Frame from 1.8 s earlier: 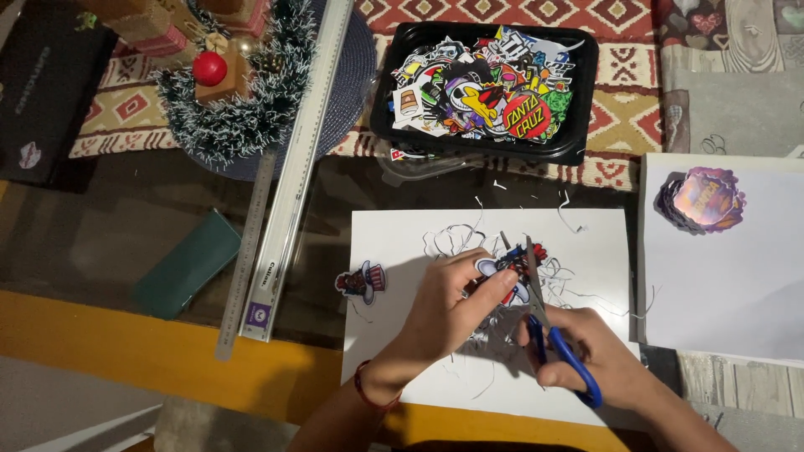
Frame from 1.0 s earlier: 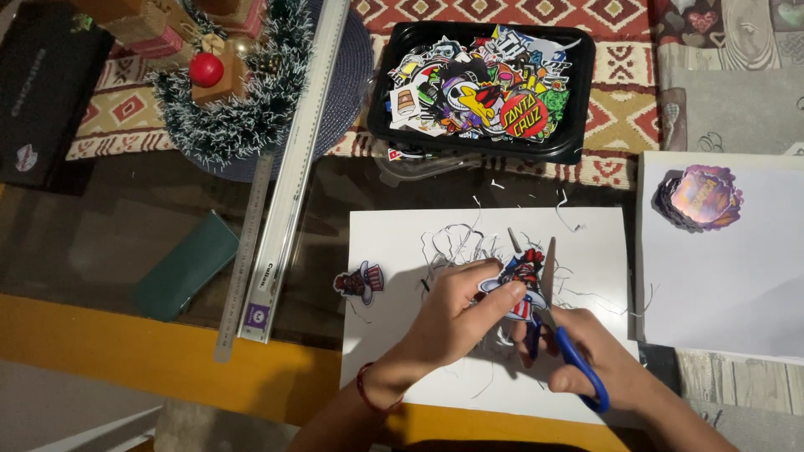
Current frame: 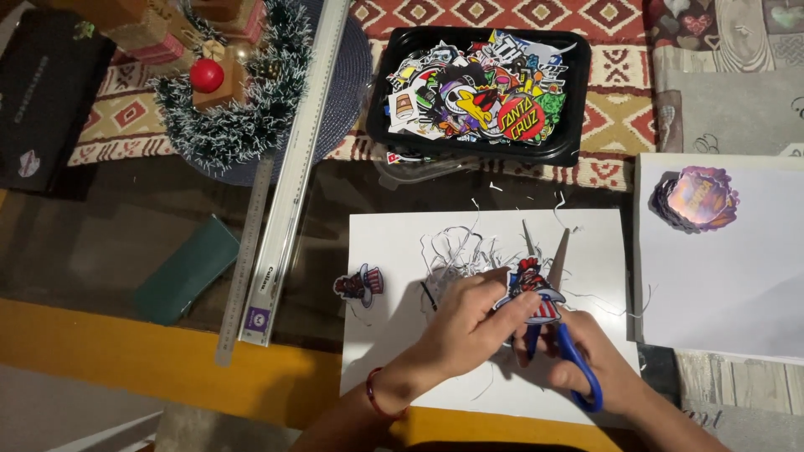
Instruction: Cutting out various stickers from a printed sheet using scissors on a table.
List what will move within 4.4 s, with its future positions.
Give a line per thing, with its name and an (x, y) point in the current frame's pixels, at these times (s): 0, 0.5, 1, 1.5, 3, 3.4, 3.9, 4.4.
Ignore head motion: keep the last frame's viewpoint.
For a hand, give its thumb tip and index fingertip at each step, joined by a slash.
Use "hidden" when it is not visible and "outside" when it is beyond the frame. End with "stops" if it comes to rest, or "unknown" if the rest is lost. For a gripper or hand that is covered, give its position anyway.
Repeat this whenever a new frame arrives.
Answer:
large Uncle Sam sticker with striped hat: (529, 291) (514, 278) (506, 275) (512, 278) (506, 284) (528, 300) stops
left hand: (535, 301)/(512, 330) (515, 281)/(481, 306) (505, 273)/(481, 304) (511, 279)/(490, 308) (512, 288)/(508, 287) (514, 285)/(511, 295) (518, 286)/(509, 299) (516, 285)/(507, 300)
right hand: (555, 373)/(519, 351) (549, 372)/(522, 353) (543, 376)/(523, 356) (546, 379)/(514, 352) (537, 375)/(530, 351) (550, 373)/(520, 360) (555, 370)/(519, 358) (555, 367)/(523, 353)

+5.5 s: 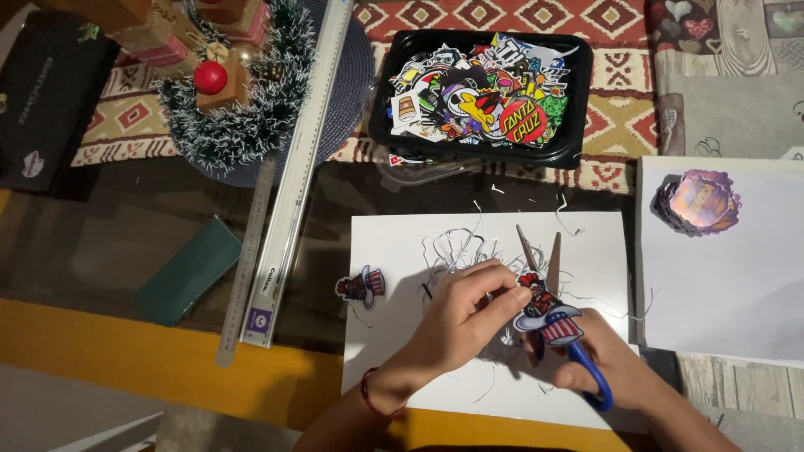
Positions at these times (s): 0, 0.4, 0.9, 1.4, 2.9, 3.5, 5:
blue-handled scissors: (555, 321) (557, 316) (584, 290) (536, 318) (520, 329) (521, 328) (544, 323)
large Uncle Sam sticker with striped hat: (544, 309) (541, 303) (540, 312) (480, 286) (471, 291) (472, 290) (519, 319)
left hand: (525, 291)/(510, 309) (524, 288)/(515, 303) (537, 302)/(542, 309) (482, 269)/(476, 286) (478, 284)/(474, 288) (477, 283)/(479, 288) (515, 300)/(510, 328)
right hand: (560, 375)/(531, 365) (551, 363)/(544, 362) (551, 314)/(553, 318) (512, 357)/(515, 344) (507, 386)/(514, 362) (511, 381)/(515, 363) (548, 372)/(512, 363)

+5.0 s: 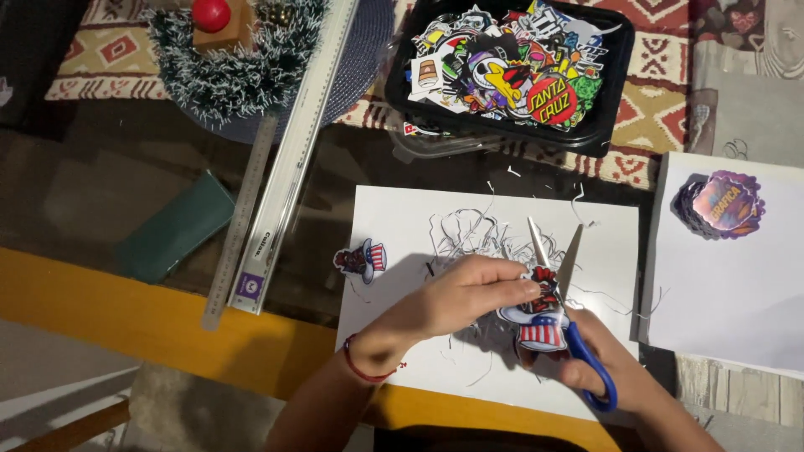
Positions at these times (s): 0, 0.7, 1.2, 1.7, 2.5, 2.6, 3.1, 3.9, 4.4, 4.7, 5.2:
large Uncle Sam sticker with striped hat: (538, 309) (557, 308) (539, 298) (541, 298) (526, 281) (512, 278) (494, 271) (511, 282) (513, 262) (510, 256) (517, 271)
left hand: (536, 289)/(527, 317) (544, 293)/(498, 312) (536, 278)/(506, 302) (539, 274)/(514, 302) (529, 264)/(525, 283) (527, 261)/(526, 277) (518, 254)/(518, 265) (528, 264)/(529, 266) (530, 268)/(524, 246) (528, 251)/(481, 272) (531, 266)/(518, 288)
right hand: (567, 367)/(520, 352) (564, 359)/(531, 364) (555, 366)/(534, 344) (555, 365)/(538, 344) (551, 365)/(535, 342) (549, 366)/(534, 343) (538, 370)/(529, 346) (559, 368)/(533, 348) (552, 363)/(536, 340) (547, 366)/(533, 345) (559, 367)/(524, 339)

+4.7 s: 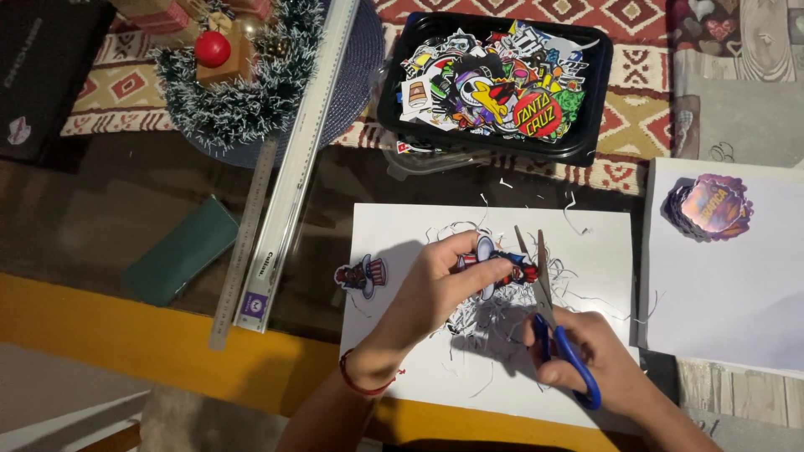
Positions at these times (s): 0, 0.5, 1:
large Uncle Sam sticker with striped hat: (494, 267) (504, 281) (518, 285)
left hand: (511, 262)/(468, 283) (516, 276)/(506, 297) (527, 282)/(525, 289)
right hand: (540, 374)/(528, 353) (549, 374)/(518, 348) (563, 371)/(531, 354)

